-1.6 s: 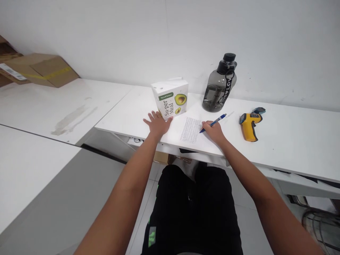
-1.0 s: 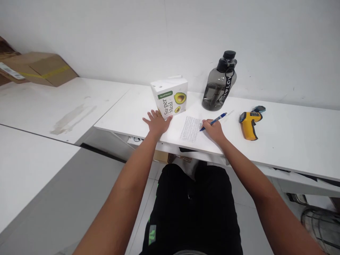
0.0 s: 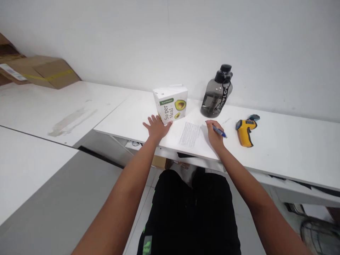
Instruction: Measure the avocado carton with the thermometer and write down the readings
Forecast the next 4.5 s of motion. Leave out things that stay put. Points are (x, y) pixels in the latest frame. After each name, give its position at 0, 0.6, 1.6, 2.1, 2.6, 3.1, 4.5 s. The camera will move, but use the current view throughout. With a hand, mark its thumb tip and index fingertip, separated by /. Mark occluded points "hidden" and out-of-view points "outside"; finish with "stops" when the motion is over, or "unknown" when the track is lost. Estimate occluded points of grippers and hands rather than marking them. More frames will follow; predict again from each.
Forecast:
blue pen: (217, 130) (194, 130) (188, 125) stops
right hand: (209, 122)/(205, 124) (203, 127)/(201, 123) (237, 132)/(241, 132) (238, 134)/(247, 134) (238, 134)/(252, 131) (238, 134)/(255, 129) (238, 134)/(248, 131)

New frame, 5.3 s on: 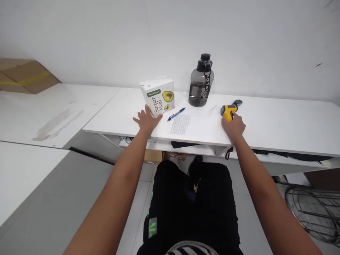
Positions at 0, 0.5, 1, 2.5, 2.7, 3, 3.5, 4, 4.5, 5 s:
white avocado Super Meal carton: (159, 96) (159, 96) (159, 96) (159, 101) (156, 99) (149, 96) (149, 112) (160, 159) (166, 191) (164, 198)
yellow infrared thermometer: (228, 113) (228, 112) (228, 112) (228, 115) (238, 112) (244, 111) (264, 114) (206, 184) (220, 204) (220, 206)
right hand: (223, 118)/(232, 114) (223, 118)/(232, 114) (223, 118)/(232, 114) (226, 120)/(228, 119) (233, 118)/(231, 118) (240, 116)/(237, 116) (254, 119)/(269, 117) (192, 206)/(194, 200) (201, 228)/(207, 222) (203, 235)/(210, 227)

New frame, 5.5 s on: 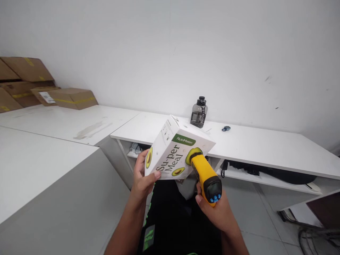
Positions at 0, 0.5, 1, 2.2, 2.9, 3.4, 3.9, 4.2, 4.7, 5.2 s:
white avocado Super Meal carton: (176, 149) (176, 149) (182, 145) (163, 117) (164, 118) stops
yellow infrared thermometer: (207, 178) (207, 181) (220, 185) (214, 129) (216, 128) (214, 128) (214, 128) (215, 129) (215, 128) (212, 128)
left hand: (158, 172)/(150, 151) (157, 172)/(149, 150) (160, 169)/(153, 144) (164, 127)/(153, 125) (166, 131)/(155, 127) (167, 131)/(157, 127) (166, 132)/(157, 128) (166, 132)/(157, 127) (167, 132)/(157, 128) (168, 134)/(158, 127)
right hand: (194, 195)/(198, 192) (197, 198)/(198, 194) (207, 199)/(209, 196) (209, 135)/(213, 135) (210, 137)/(213, 135) (209, 136)/(211, 134) (209, 136)/(212, 134) (209, 136)/(212, 134) (210, 136)/(212, 135) (207, 132)/(214, 132)

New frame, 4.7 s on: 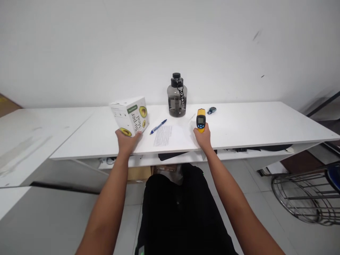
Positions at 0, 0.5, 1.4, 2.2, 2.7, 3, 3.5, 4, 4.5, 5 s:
white avocado Super Meal carton: (131, 116) (131, 117) (139, 113) stops
yellow infrared thermometer: (201, 120) (197, 119) (189, 121) (192, 124) stops
blue pen: (158, 127) (158, 127) (158, 127) (178, 130) stops
left hand: (140, 133)/(124, 131) (143, 134)/(126, 128) (146, 130)/(127, 129) stops
right hand: (195, 129)/(198, 126) (191, 123)/(199, 120) (187, 124)/(192, 120) (167, 125)/(172, 127) (170, 129)/(174, 135) stops

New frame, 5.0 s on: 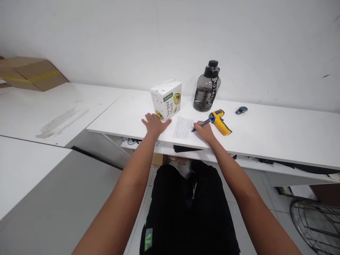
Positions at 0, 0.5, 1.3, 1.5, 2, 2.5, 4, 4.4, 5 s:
white avocado Super Meal carton: (166, 100) (166, 100) (166, 100) (166, 100) (166, 100) (165, 102) (182, 174) (181, 172) (155, 165)
yellow infrared thermometer: (219, 121) (219, 121) (219, 121) (219, 121) (216, 116) (221, 124) (230, 233) (225, 228) (233, 198)
blue pen: (203, 124) (199, 128) (185, 127) (187, 130) stops
left hand: (170, 119)/(151, 114) (170, 119)/(151, 114) (170, 119)/(151, 114) (170, 119)/(151, 114) (170, 120)/(152, 114) (160, 113)/(153, 117) (157, 202)/(153, 174) (157, 200)/(153, 172) (143, 181)/(141, 176)
right hand: (195, 124)/(197, 130) (191, 123)/(190, 124) (193, 124)/(193, 116) (200, 120)/(196, 117) (210, 122)/(219, 118) (217, 127)/(218, 120) outside/(227, 200) outside/(225, 200) (224, 207)/(231, 173)

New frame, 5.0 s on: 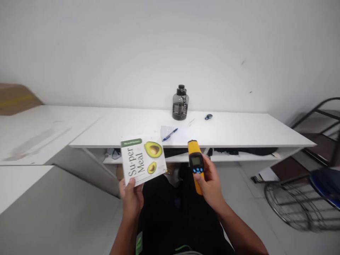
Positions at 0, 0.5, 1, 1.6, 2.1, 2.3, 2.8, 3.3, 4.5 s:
white avocado Super Meal carton: (143, 159) (145, 157) (120, 146) (137, 116) (150, 111) stops
yellow infrared thermometer: (196, 162) (199, 163) (203, 140) (199, 129) (201, 124) (200, 122) (198, 125) stops
blue pen: (170, 135) (170, 135) (170, 135) (170, 135) (170, 135) (170, 135) (175, 123) (181, 129) (181, 130)
left hand: (133, 175)/(131, 175) (134, 172)/(136, 165) (110, 164)/(114, 157) (142, 127)/(129, 128) (156, 129)/(142, 126) (155, 126)/(140, 125) (155, 126)/(139, 126) (156, 126)/(138, 124) (155, 126)/(145, 124)
right hand: (193, 172)/(199, 154) (197, 171)/(201, 156) (200, 146)/(205, 140) (197, 135)/(200, 130) (198, 129)/(202, 126) (197, 124)/(197, 120) (175, 126)/(175, 128) (175, 125)/(174, 130) (172, 129)/(176, 135)

